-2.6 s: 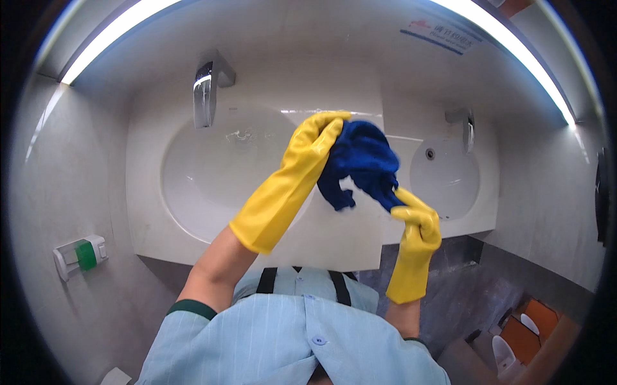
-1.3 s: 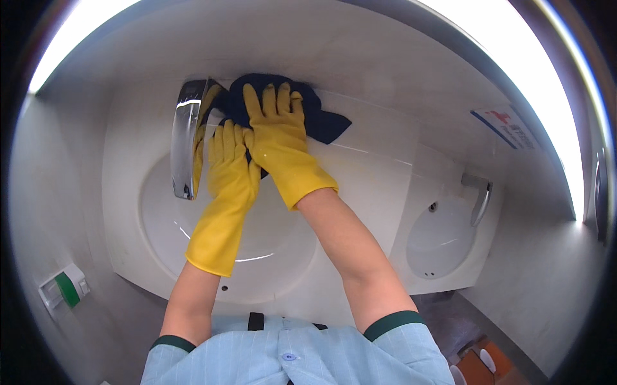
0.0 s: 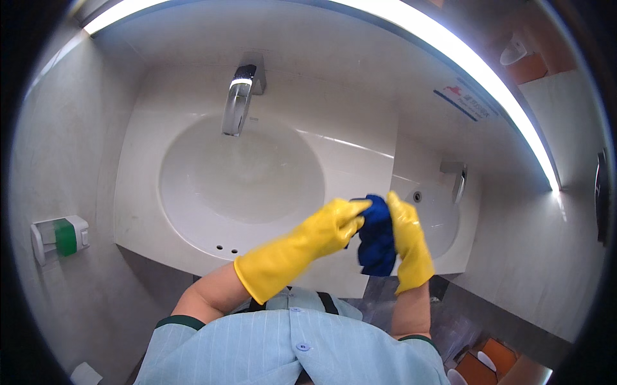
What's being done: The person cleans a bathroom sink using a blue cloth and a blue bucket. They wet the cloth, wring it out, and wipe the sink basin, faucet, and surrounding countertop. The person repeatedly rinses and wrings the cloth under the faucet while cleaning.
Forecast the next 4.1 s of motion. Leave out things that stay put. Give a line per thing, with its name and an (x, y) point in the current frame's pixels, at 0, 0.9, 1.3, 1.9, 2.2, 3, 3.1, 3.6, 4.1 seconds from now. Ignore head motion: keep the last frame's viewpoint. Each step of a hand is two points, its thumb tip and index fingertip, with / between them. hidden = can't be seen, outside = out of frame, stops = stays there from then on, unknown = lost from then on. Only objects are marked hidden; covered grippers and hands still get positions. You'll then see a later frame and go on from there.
dark blue cloth: (377, 234) (330, 104) (355, 125) (325, 255) (354, 199) (318, 275) (338, 279) (216, 249) (138, 210)
left hand: (357, 217)/(362, 202) (290, 158)/(282, 138) (290, 161)/(286, 143) (287, 211)/(288, 191) (275, 227)/(275, 205) (201, 260)/(200, 240) (201, 259)/(199, 241) (182, 272)/(175, 258) (166, 249)/(139, 240)
right hand: (387, 194)/(379, 198) (286, 99)/(315, 75) (323, 131)/(333, 103) (292, 286)/(286, 257) (325, 207)/(335, 179) (303, 284)/(296, 270) (335, 278)/(334, 260) (204, 286)/(188, 273) (138, 230)/(124, 222)

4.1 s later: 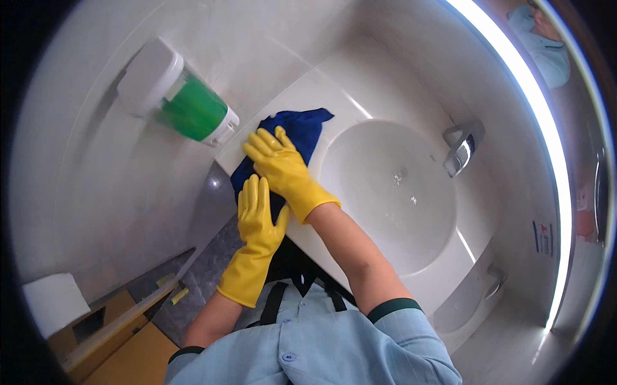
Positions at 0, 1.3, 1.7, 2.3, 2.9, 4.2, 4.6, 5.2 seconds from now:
dark blue cloth: (281, 149) (392, 106) (380, 102) (292, 124) (305, 207) (487, 233) (466, 179) (451, 162)
left hand: (285, 208)/(264, 180) (398, 130)/(411, 109) (370, 118)/(377, 93) (277, 165)/(261, 136) (290, 257)/(277, 230) (297, 189)/(295, 177) (311, 199)/(312, 185) (313, 201)/(314, 187)
right hand: (260, 166)/(249, 147) (411, 114)/(425, 109) (380, 93)/(394, 85) (268, 130)/(273, 105) (274, 243)/(268, 217) (509, 236)/(515, 228) (458, 195)/(469, 176) (428, 146)/(432, 140)

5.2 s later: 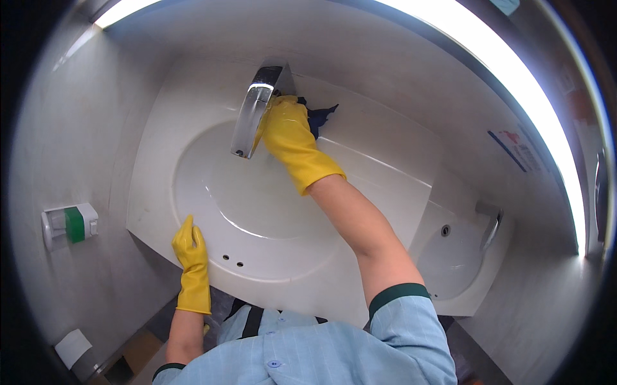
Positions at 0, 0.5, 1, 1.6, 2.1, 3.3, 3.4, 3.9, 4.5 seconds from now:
dark blue cloth: (314, 116) (350, 101) (320, 86) (360, 244) (360, 130) (193, 94) (184, 104) (185, 248) (373, 264)
left hand: (194, 230)/(190, 218) (198, 229)/(194, 220) (197, 232)/(193, 222) (200, 227)/(196, 218) (202, 227)/(198, 219) (149, 233)/(152, 223) (148, 233)/(151, 222) (158, 277)/(159, 265) (235, 327)/(234, 315)
right hand: (270, 119)/(276, 108) (337, 111)/(339, 90) (306, 94)/(300, 77) (366, 255)/(350, 243) (362, 147)/(366, 123) (203, 115)/(197, 96) (195, 122)/(188, 104) (193, 272)/(174, 262) (398, 270)/(391, 260)

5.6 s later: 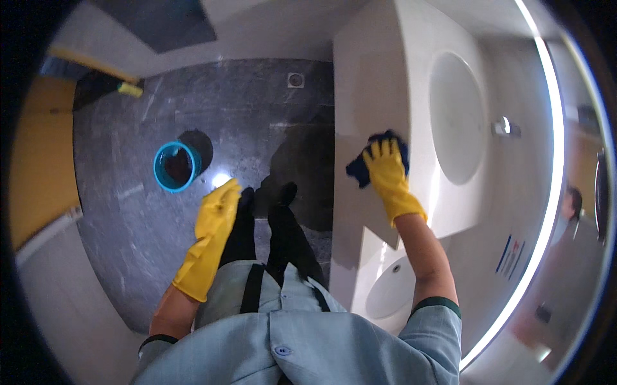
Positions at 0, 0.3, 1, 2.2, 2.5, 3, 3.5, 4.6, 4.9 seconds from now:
dark blue cloth: (377, 156) (386, 82) (332, 132) (307, 164) (319, 172) (345, 173) (376, 125) (381, 79) (382, 100)
left hand: (235, 193)/(236, 183) (365, 146)/(352, 111) (325, 135)/(330, 141) (269, 181)/(267, 167) (203, 151)/(272, 142) (306, 177)/(310, 161) (373, 155)/(364, 149) (395, 109)/(384, 94) (397, 123)/(387, 120)
right hand: (373, 164)/(368, 150) (389, 98)/(378, 87) (369, 133)/(377, 105) (352, 171)/(342, 164) (374, 184)/(357, 165) (385, 180)/(394, 159) (405, 127)/(399, 105) (402, 89)/(391, 66) (399, 92)/(390, 81)

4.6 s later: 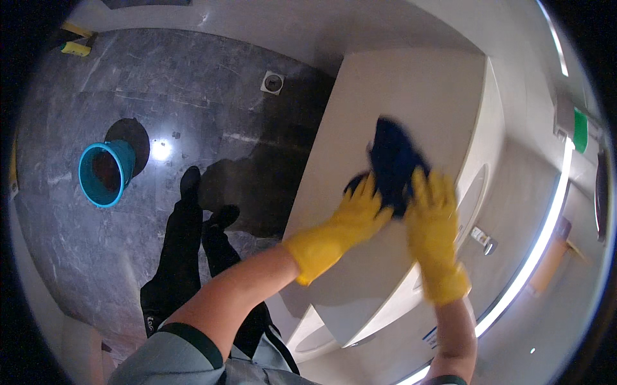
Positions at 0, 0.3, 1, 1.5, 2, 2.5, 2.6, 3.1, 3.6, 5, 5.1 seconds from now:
dark blue cloth: (393, 168) (381, 194) (354, 80) (302, 196) (284, 244) (280, 282) (280, 290) (272, 306) (491, 311) hidden hidden
left hand: (390, 211)/(384, 180) (384, 227)/(372, 210) (350, 117)/(356, 109) (304, 222)/(300, 221) (287, 264)/(282, 261) (263, 299)/(276, 293) (256, 306)/(268, 287) (229, 293)/(224, 264) (513, 327)/(575, 216) (595, 176)/(599, 166) (594, 170)/(597, 160)
right hand: (414, 205)/(420, 172) (409, 210)/(405, 186) (372, 91)/(365, 78) (305, 210)/(304, 193) (286, 262)/(286, 245) (284, 292)/(285, 279) (296, 299)/(294, 286) (302, 340)/(303, 312) (477, 313)/(507, 287) (594, 156)/(594, 147) (595, 150)/(590, 132)

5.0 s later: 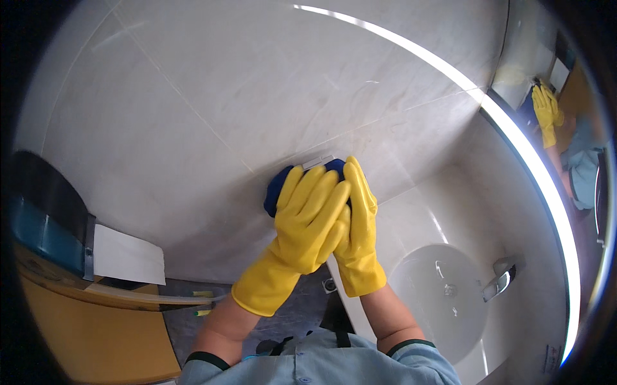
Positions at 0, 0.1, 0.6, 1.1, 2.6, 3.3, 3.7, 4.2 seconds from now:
dark blue cloth: (301, 183) (280, 187) (309, 195) (315, 186) (319, 221) (318, 222) (326, 230) (330, 231)
left hand: (347, 218)/(344, 187) (352, 203)/(351, 173) (341, 208)/(328, 170) (337, 214)/(334, 179) (327, 249)/(330, 231) (321, 237)/(307, 220) (330, 243)/(327, 228) (332, 238)/(331, 224)
right hand: (337, 198)/(344, 167) (331, 191)/(332, 169) (342, 191)/(342, 155) (342, 196)/(346, 165) (332, 217)/(353, 182) (311, 234)/(319, 216) (328, 233)/(358, 205) (346, 226)/(353, 205)

